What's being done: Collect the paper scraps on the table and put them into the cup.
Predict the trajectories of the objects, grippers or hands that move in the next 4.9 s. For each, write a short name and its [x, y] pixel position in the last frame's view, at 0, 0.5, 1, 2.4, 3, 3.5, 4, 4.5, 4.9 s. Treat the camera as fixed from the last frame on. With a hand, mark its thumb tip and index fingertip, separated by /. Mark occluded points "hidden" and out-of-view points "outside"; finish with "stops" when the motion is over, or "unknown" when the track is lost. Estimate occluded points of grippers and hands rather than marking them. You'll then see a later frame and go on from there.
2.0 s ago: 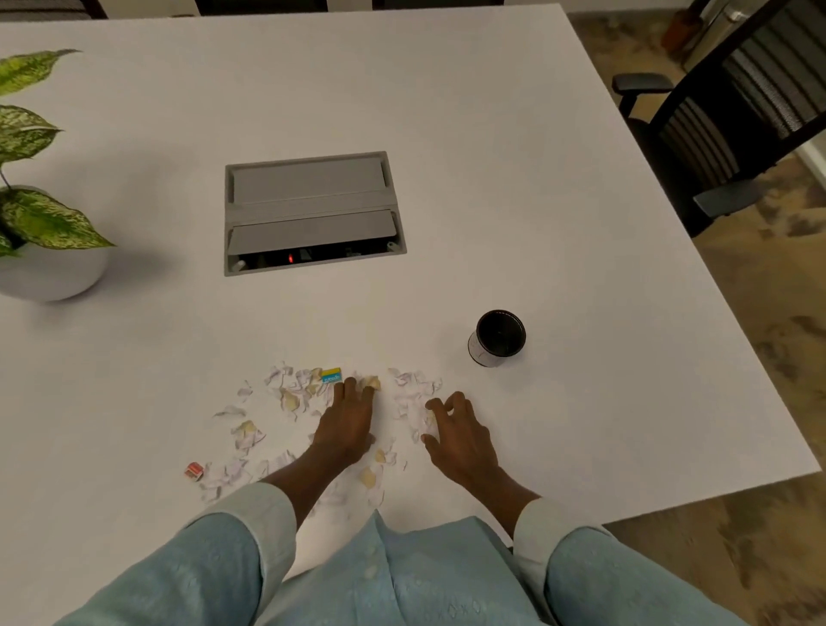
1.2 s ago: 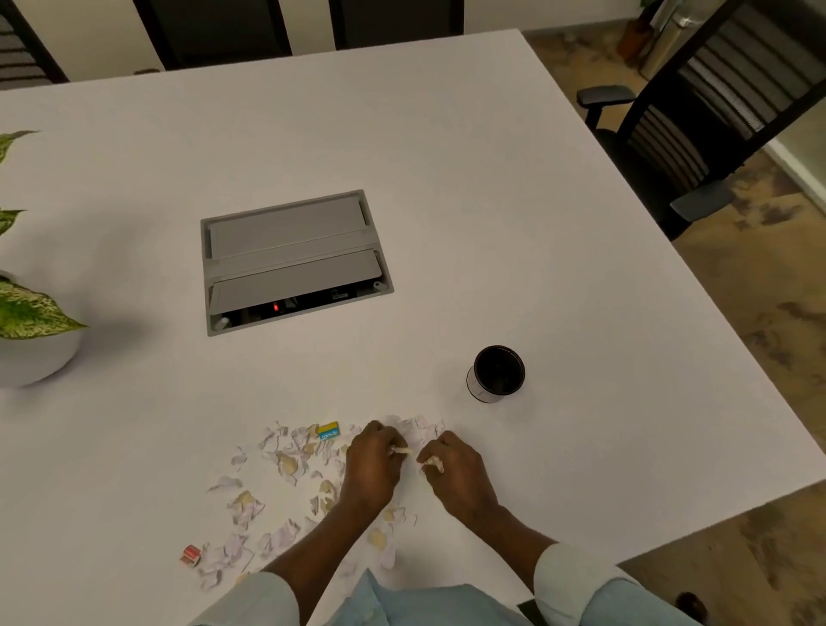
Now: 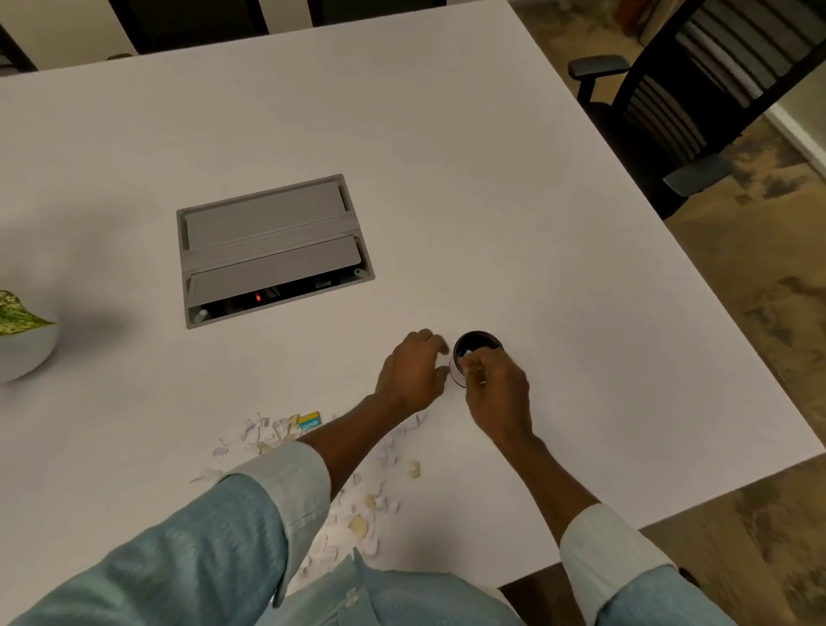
yellow and blue paper scrap: [308, 421] [308, 421] [308, 421] [308, 421] [308, 421] [329, 424] [372, 407] [423, 386] [441, 374]
bunch of paper scraps: [410, 423] [410, 423] [393, 441] [476, 359] [474, 361] [474, 361] [474, 361] [474, 361] hidden
left hand: [446, 368]/[443, 349] [390, 484]/[376, 409] [374, 446]/[383, 436] [461, 361]/[470, 346] [375, 491]/[336, 424] [354, 479]/[347, 425] [352, 464]/[355, 449] [431, 388]/[426, 386] [463, 355]/[468, 341]
right hand: [475, 372]/[467, 363] [397, 473]/[419, 400] [409, 438]/[403, 436] [499, 358]/[496, 341] [388, 456]/[409, 403] [369, 466]/[383, 418] [387, 444]/[382, 444] [448, 392]/[452, 386] [491, 357]/[491, 348]

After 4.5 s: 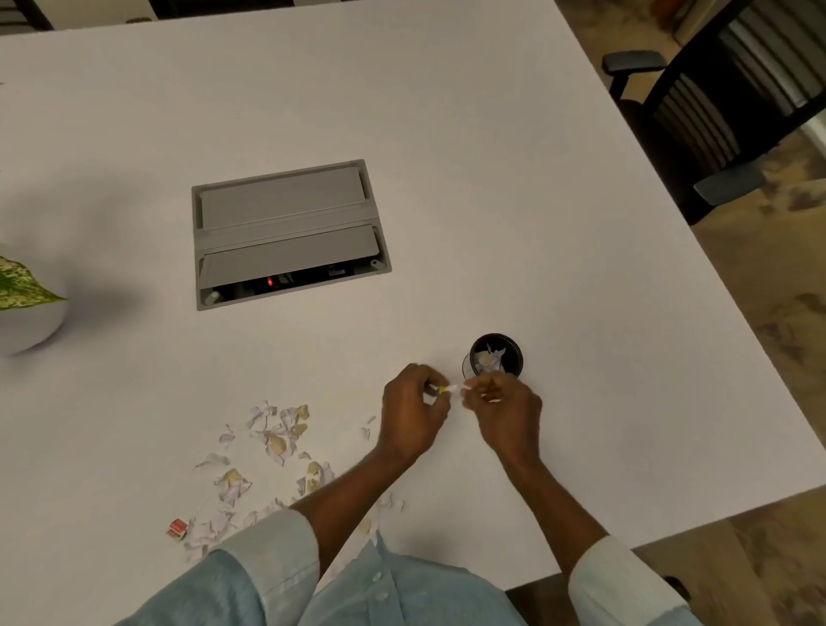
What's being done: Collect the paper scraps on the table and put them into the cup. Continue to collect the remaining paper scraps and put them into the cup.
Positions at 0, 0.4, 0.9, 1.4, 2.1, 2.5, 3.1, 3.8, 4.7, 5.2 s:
yellow and blue paper scrap: [439, 387] [457, 376] [478, 362] [478, 362] [478, 362] [478, 362] hidden hidden hidden hidden
bunch of paper scraps: [366, 516] [366, 516] [366, 516] [366, 516] [375, 488] [386, 464] [498, 365] [491, 365] stops
bunch of paper scraps: hidden hidden hidden hidden hidden hidden hidden [320, 553] [341, 516] [381, 458]
left hand: [447, 390]/[442, 388] [481, 358]/[488, 344] [402, 414]/[398, 384] [369, 510]/[367, 426] [351, 494]/[363, 480] [359, 470]/[367, 470] [485, 363]/[489, 362] [363, 447]/[360, 436] [310, 533]/[322, 517] [373, 464]/[368, 464]
right hand: [464, 395]/[469, 390] [510, 362]/[511, 353] [464, 394]/[454, 390] [404, 439]/[393, 398] [383, 492]/[376, 467] [405, 461]/[401, 459] [508, 358]/[513, 354] [409, 474]/[417, 446] [361, 511]/[361, 505] [398, 469]/[398, 464]

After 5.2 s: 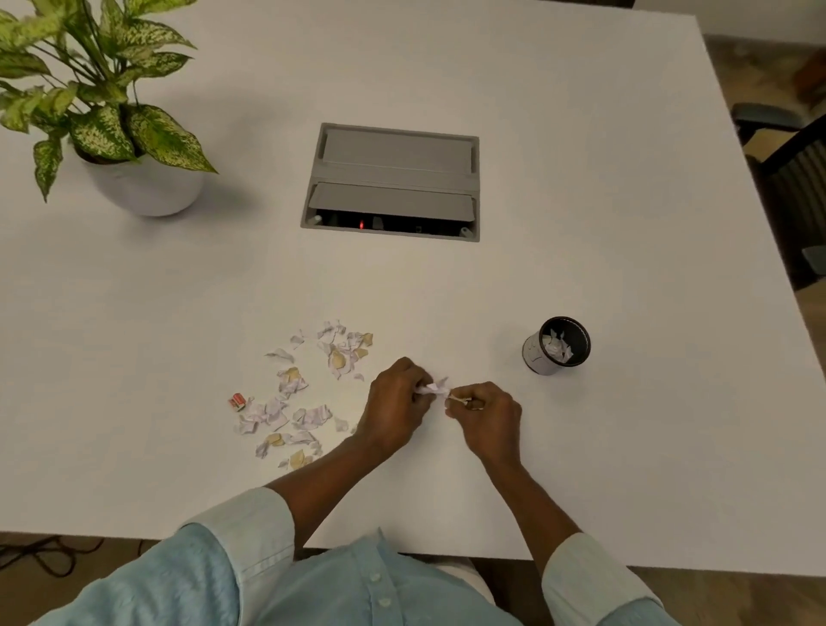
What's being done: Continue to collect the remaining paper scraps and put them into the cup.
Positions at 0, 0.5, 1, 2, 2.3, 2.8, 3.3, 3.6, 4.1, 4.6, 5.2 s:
bunch of paper scraps: [439, 390] [564, 341] [562, 343] [559, 343] [559, 343] [559, 343] [559, 343] hidden hidden hidden hidden
bunch of paper scraps: hidden hidden hidden [402, 413] [398, 405] [390, 409] [485, 350] [567, 335] [559, 340] stops
left hand: [431, 392]/[427, 390] [549, 343]/[551, 340] [557, 356]/[561, 324] [379, 456]/[364, 379] [377, 424]/[378, 396] [371, 405]/[378, 405] [479, 343]/[477, 341] [552, 323]/[558, 320] [507, 341]/[526, 335] [354, 418]/[352, 401] [341, 475]/[329, 424]
right hand: [449, 406]/[452, 401] [572, 346]/[581, 344] [589, 356]/[583, 338] [412, 430]/[421, 369] [388, 433]/[397, 393] [404, 412]/[399, 410] [492, 360]/[496, 352] [578, 336]/[584, 327] [580, 339]/[573, 332] [428, 415]/[436, 393] [368, 449]/[367, 416]

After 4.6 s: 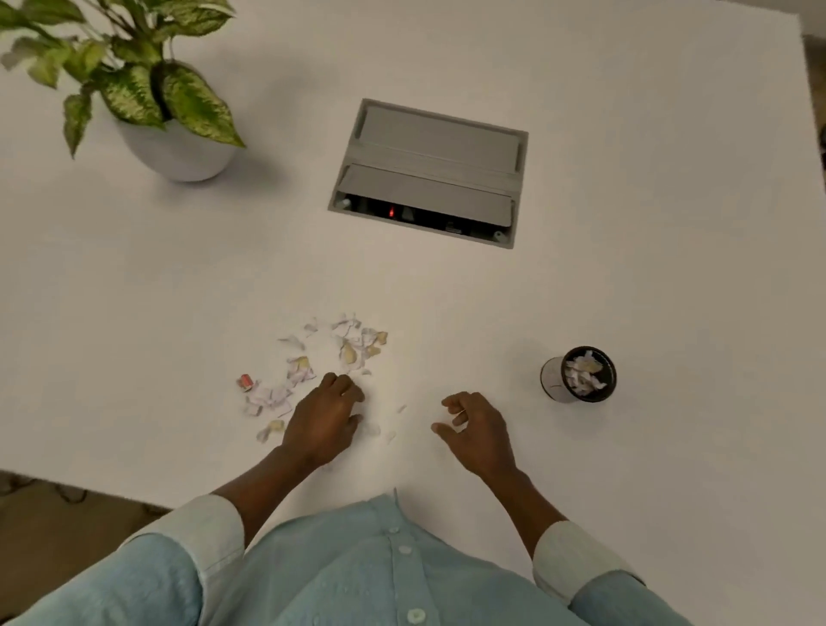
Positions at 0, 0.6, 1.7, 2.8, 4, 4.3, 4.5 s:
bunch of paper scraps: [356, 341] [356, 341] [356, 341] [356, 341] [360, 344] [372, 371] [394, 367]
left hand: [358, 419]/[358, 401] [337, 472]/[332, 419] [448, 376]/[453, 376] [537, 366]/[545, 365] [347, 360]/[352, 338] [342, 370]/[350, 370] [371, 371]/[373, 364]
right hand: [433, 428]/[445, 407] [367, 451]/[371, 417] [487, 408]/[490, 402] [581, 369]/[574, 362] [363, 370]/[364, 343] [385, 366]/[383, 364] [404, 372]/[409, 367]

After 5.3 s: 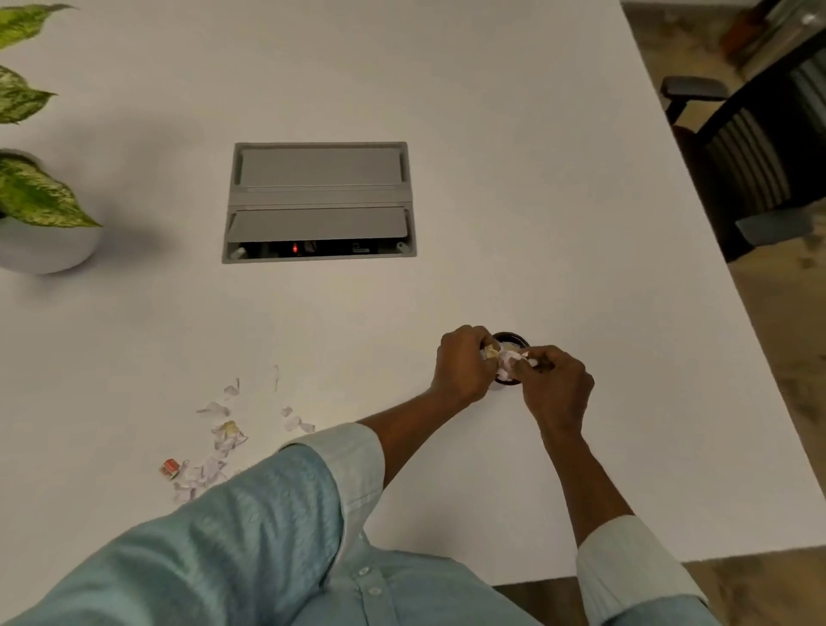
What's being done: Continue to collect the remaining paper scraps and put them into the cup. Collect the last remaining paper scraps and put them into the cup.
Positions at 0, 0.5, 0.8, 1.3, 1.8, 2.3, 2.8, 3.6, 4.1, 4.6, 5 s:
bunch of paper scraps: [228, 436] [228, 436] [228, 436] [228, 436] [228, 436] [228, 436] [232, 428] [270, 420] [352, 416] [509, 364] [513, 361]
left hand: [491, 361]/[491, 353] [474, 363]/[482, 347] [417, 445]/[409, 368] [401, 463]/[401, 374] [380, 448]/[380, 394] [288, 458]/[281, 435] [243, 447]/[206, 408] [235, 437]/[246, 431] [334, 422]/[333, 420] [487, 367]/[495, 363] [509, 359]/[519, 338]
right hand: [514, 362]/[522, 359] [531, 378]/[527, 355] [486, 388]/[512, 346] [473, 378]/[490, 351] [496, 381]/[497, 362] [374, 405]/[373, 389] [293, 440]/[289, 381] [280, 413]/[278, 420] [367, 424]/[361, 418] [512, 371]/[516, 364] [539, 369]/[529, 355]

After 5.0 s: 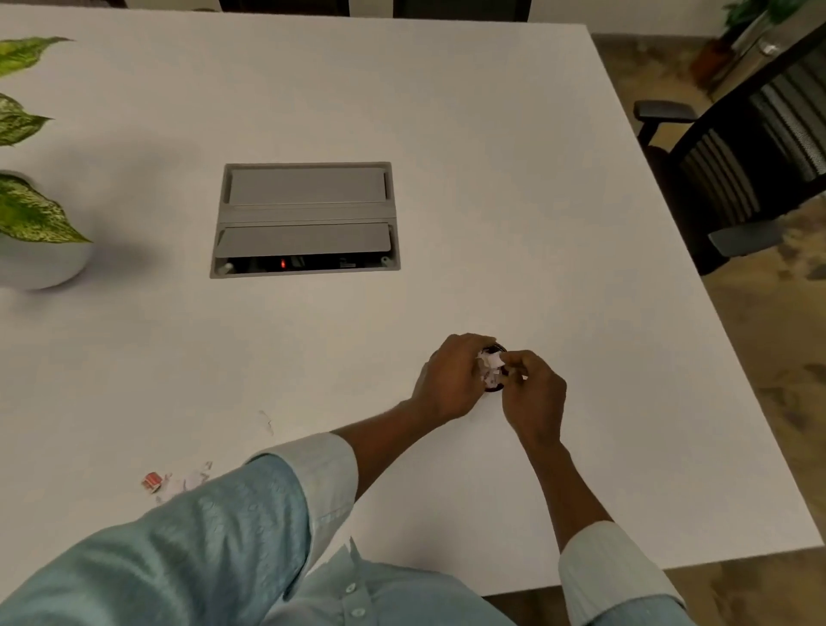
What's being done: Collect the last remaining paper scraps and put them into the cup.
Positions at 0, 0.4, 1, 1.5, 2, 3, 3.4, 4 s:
bunch of paper scraps: [179, 533] [179, 533] [179, 533] [179, 533] [179, 533] [179, 533] [179, 533] [194, 562]
left hand: [484, 363]/[495, 344] [388, 475]/[372, 395] [357, 512]/[358, 405] [359, 511]/[361, 405] [361, 513]/[360, 406] [346, 508]/[358, 405] [314, 487]/[311, 446] [221, 560]/[202, 505]
right hand: [516, 374]/[505, 361] [457, 398]/[481, 360] [511, 395]/[508, 387] [476, 440]/[477, 419] [470, 450]/[456, 440] [484, 384]/[473, 371] [374, 427]/[359, 423] [238, 568]/[262, 509]

